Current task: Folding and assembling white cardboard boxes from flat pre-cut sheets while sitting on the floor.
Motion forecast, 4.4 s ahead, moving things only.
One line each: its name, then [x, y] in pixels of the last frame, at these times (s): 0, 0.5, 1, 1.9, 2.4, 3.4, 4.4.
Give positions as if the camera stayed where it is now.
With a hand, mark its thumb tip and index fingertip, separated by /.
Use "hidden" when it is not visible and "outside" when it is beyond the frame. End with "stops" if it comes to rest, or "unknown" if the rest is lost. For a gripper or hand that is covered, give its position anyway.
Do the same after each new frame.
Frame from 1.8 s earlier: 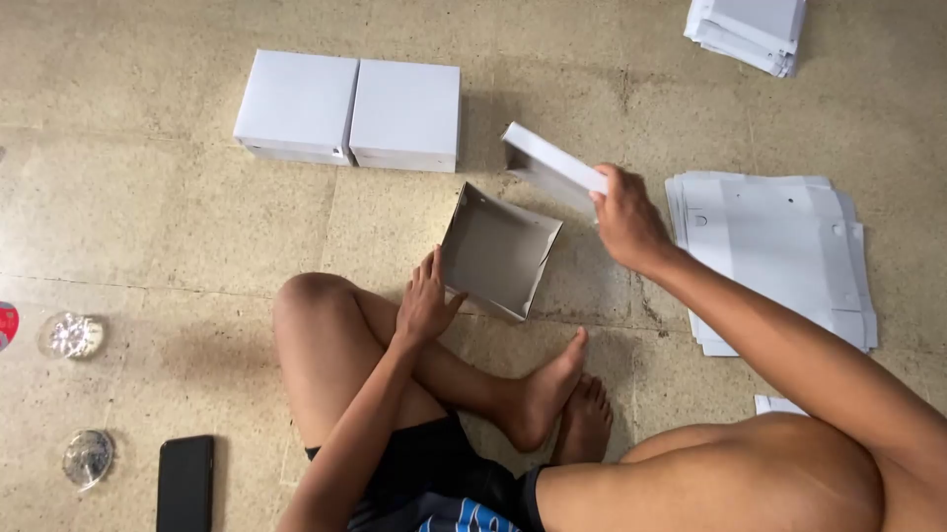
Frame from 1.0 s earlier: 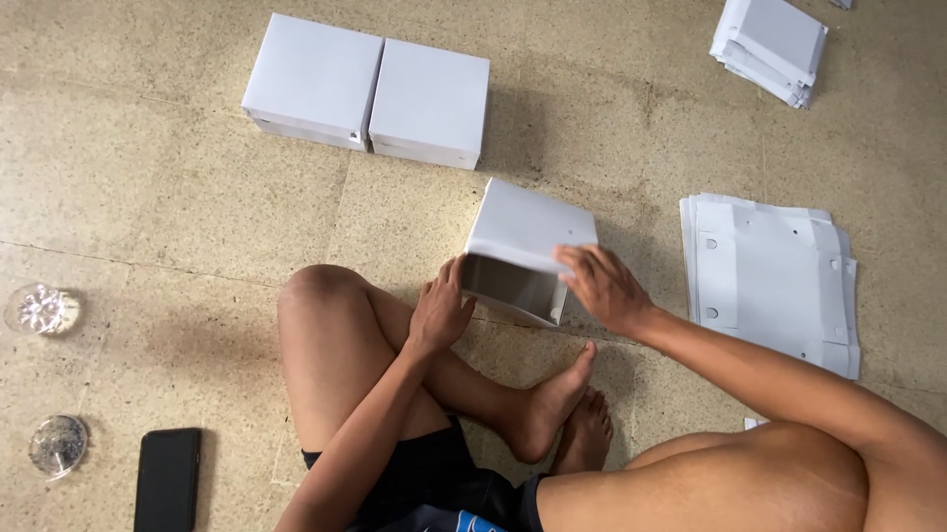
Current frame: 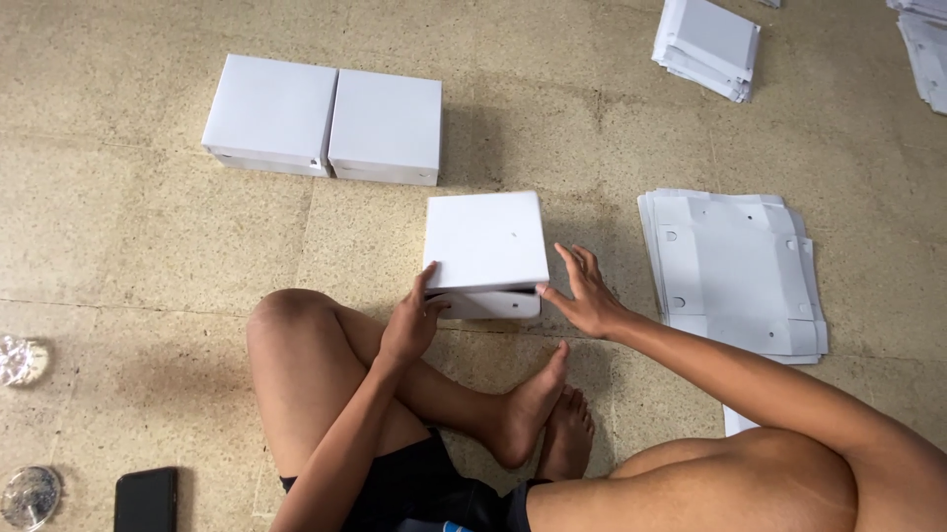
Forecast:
white cardboard box lid: [484, 241] [478, 258] [474, 271] [500, 256] [503, 253] [498, 267] [490, 248]
white cardboard box base: [488, 303] [516, 278] [524, 286] [532, 276] [537, 278] [531, 288] [522, 275]
left hand: [445, 307]/[434, 267] [486, 343]/[455, 315] [501, 329]/[461, 272] [521, 306]/[508, 263] [527, 304]/[515, 269] [509, 298]/[488, 274] [514, 300]/[505, 261]
right hand: [538, 281]/[555, 239] [532, 299]/[559, 222] [528, 319]/[520, 257] [527, 314]/[515, 261] [532, 313]/[526, 263] [514, 287]/[522, 270] [527, 299]/[510, 273]

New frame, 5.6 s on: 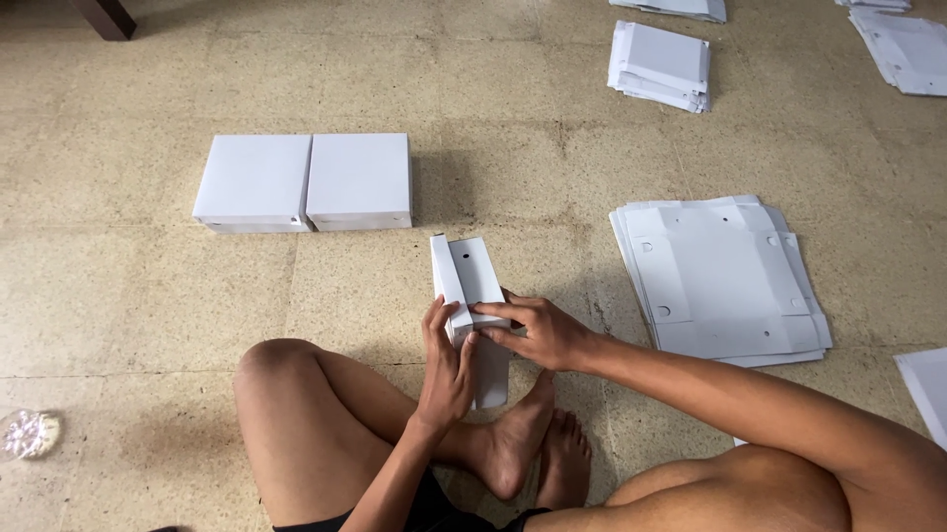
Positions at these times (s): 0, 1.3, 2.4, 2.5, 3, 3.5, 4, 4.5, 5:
white cardboard box lid: [448, 290] [447, 293] [454, 285] [457, 287] [448, 288] [462, 278] [476, 256] [462, 278] [461, 278]
white cardboard box base: [484, 307] [479, 308] [488, 287] [493, 284] [500, 299] [498, 287] [510, 261] [498, 286] [493, 283]
left hand: [474, 332]/[461, 302] [475, 335]/[453, 310] [474, 346]/[452, 293] [481, 357]/[453, 296] [478, 351]/[466, 318] [495, 343]/[461, 291] [496, 307]/[499, 278] [471, 318]/[473, 290] [466, 319]/[468, 291]
right hand: [492, 331]/[474, 309] [488, 336]/[469, 309] [511, 299]/[519, 267] [510, 298]/[521, 267] [511, 306]/[517, 259] [509, 305]/[509, 270] [517, 303]/[503, 264] [505, 320]/[491, 285] [500, 324]/[485, 290]

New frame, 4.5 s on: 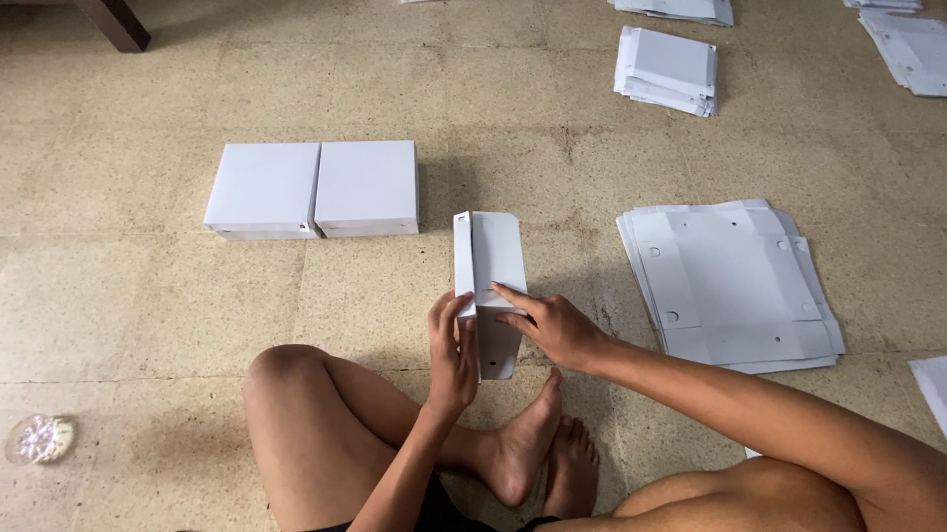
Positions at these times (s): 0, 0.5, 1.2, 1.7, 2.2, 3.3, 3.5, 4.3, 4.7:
white cardboard box lid: [465, 281] [463, 281] [466, 312] [452, 299] [461, 289] [547, 255] [546, 206] [497, 176] [471, 171]
white cardboard box base: [500, 288] [495, 285] [500, 310] [482, 298] [520, 278] [567, 303] [556, 259] [493, 223] [469, 218]
left hand: [473, 320]/[475, 293] [469, 322]/[470, 294] [487, 362]/[470, 313] [463, 335]/[445, 297] [508, 349]/[501, 312] [485, 378]/[468, 340] [485, 382]/[472, 343] [492, 393]/[479, 350] [497, 390]/[483, 347]
right hand: [507, 323]/[493, 288] [502, 327]/[487, 293] [515, 285]/[509, 276] [498, 320]/[487, 295] [484, 313]/[530, 278] [587, 245]/[611, 234] [585, 217]/[602, 208] [527, 192]/[541, 164] [494, 190]/[516, 164]

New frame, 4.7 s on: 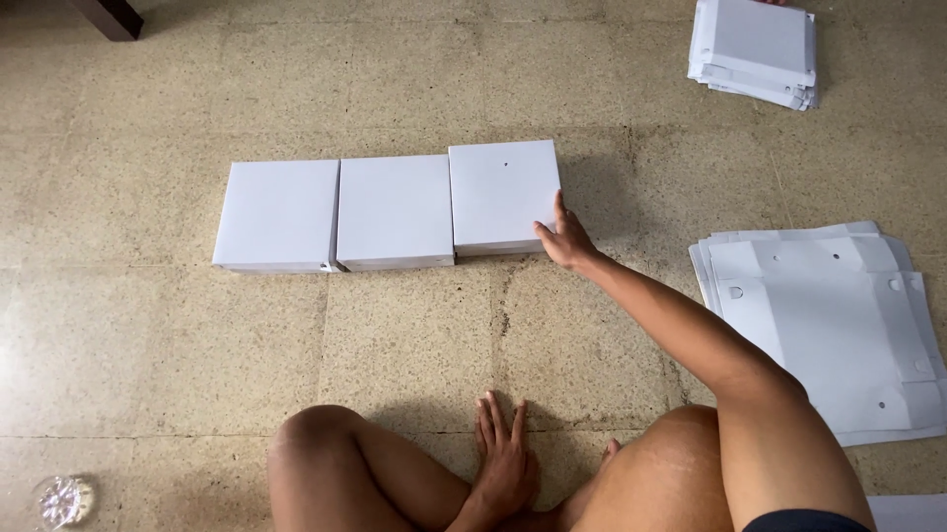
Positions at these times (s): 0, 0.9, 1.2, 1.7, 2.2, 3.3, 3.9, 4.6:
pre-cut cardboard sheet: [818, 328] [818, 328] [818, 328] [818, 328] [829, 339] [850, 320] [881, 328] [738, 310]
left hand: [534, 456]/[519, 404] [520, 447]/[517, 400] [577, 390]/[575, 376] [702, 428]/[666, 422] [680, 352]/[725, 354] [692, 391]/[728, 364] [682, 405]/[727, 391] [630, 434]/[610, 381]
right hand: [533, 219]/[559, 185] [677, 465]/[673, 433] [747, 449]/[747, 426] [745, 403]/[750, 385] [736, 414]/[767, 370] [770, 367]/[777, 353] [896, 349]/[907, 347] [749, 306]/[747, 300]

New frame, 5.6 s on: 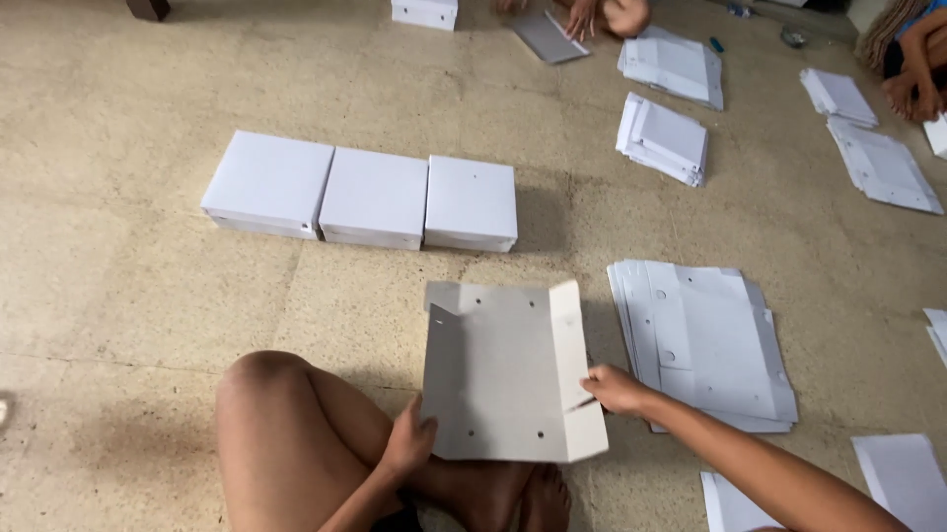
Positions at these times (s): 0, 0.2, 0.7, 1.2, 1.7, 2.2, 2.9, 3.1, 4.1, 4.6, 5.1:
pre-cut cardboard sheet: [506, 371] [500, 359] [511, 354] [499, 340] [497, 323] [468, 343] [462, 344] [452, 354] [444, 337] stops
left hand: [430, 425]/[429, 395] [433, 425]/[411, 381] [458, 439]/[440, 372] [543, 444]/[538, 408] [516, 394]/[511, 368] [485, 429]/[479, 404] [493, 433]/[502, 407] [497, 425]/[503, 394] [486, 407]/[488, 394] [489, 404]/[489, 391] [477, 404]/[485, 394]
right hand: [585, 385]/[588, 398] [584, 368]/[584, 378] [591, 358]/[594, 346] [566, 378]/[557, 381] [557, 380]/[553, 388] [612, 337]/[606, 327] [518, 414]/[541, 372] [512, 398]/[513, 378] [490, 404]/[491, 409] [495, 404]/[494, 400] [495, 408]/[494, 409]

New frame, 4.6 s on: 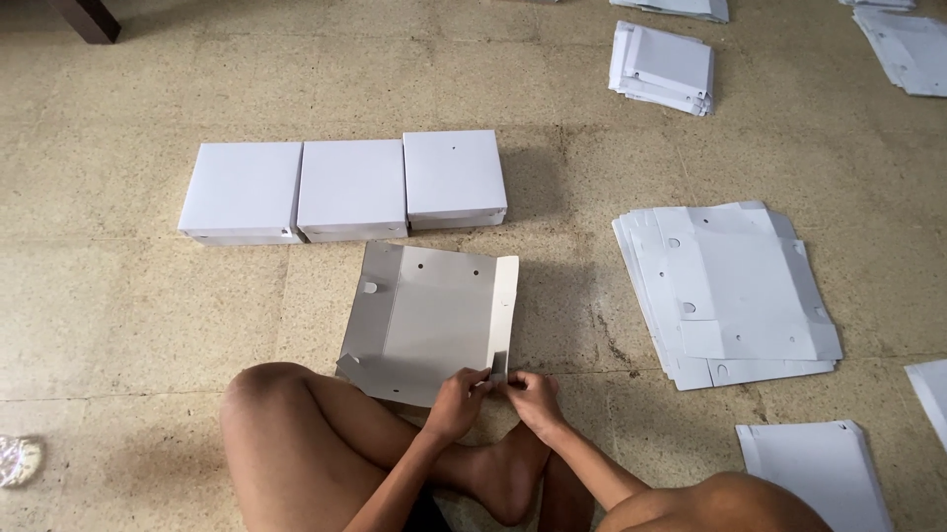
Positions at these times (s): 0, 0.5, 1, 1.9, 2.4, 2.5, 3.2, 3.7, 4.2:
pre-cut cardboard sheet: [434, 325] [438, 327] [431, 323] [429, 322] [427, 321] [430, 324] [428, 345] [430, 360] [429, 357]
left hand: [487, 388]/[488, 374] [477, 389]/[485, 378] [479, 388]/[483, 378] [478, 385]/[482, 374] [479, 392]/[484, 378] [473, 405]/[471, 400] [519, 328]/[520, 320] [507, 376]/[511, 365] [504, 357]/[509, 353]
right hand: [497, 387]/[497, 382] [498, 391]/[498, 391] [497, 393]/[491, 386] [487, 396]/[484, 389] [502, 392]/[482, 382] [516, 373]/[514, 351] [514, 369]/[528, 343] stops

